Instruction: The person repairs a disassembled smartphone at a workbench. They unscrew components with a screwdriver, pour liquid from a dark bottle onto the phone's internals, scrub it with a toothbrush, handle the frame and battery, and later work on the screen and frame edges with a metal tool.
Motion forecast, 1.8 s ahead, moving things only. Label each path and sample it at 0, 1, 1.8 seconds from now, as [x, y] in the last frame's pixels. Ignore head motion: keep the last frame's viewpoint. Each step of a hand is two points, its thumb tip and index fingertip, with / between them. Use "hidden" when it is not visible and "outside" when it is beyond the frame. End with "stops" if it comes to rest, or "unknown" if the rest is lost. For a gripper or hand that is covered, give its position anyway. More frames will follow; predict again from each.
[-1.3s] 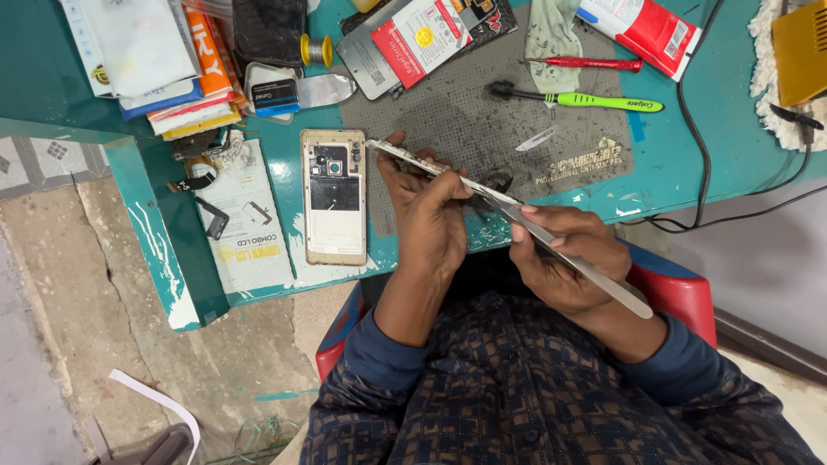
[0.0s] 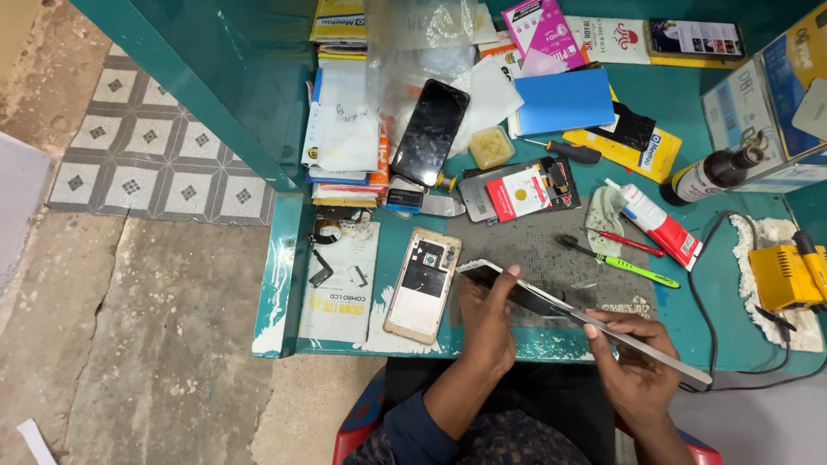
smartphone screen and frame assembly: [530, 294] [542, 293] [562, 291]
long metal tweezers: [629, 341] [644, 348] [640, 328]
left hand: [516, 270]/[497, 247] [518, 290]/[495, 284] [547, 290]/[516, 278]
right hand: [593, 332]/[614, 326] [601, 325]/[630, 328] [592, 314]/[613, 315]

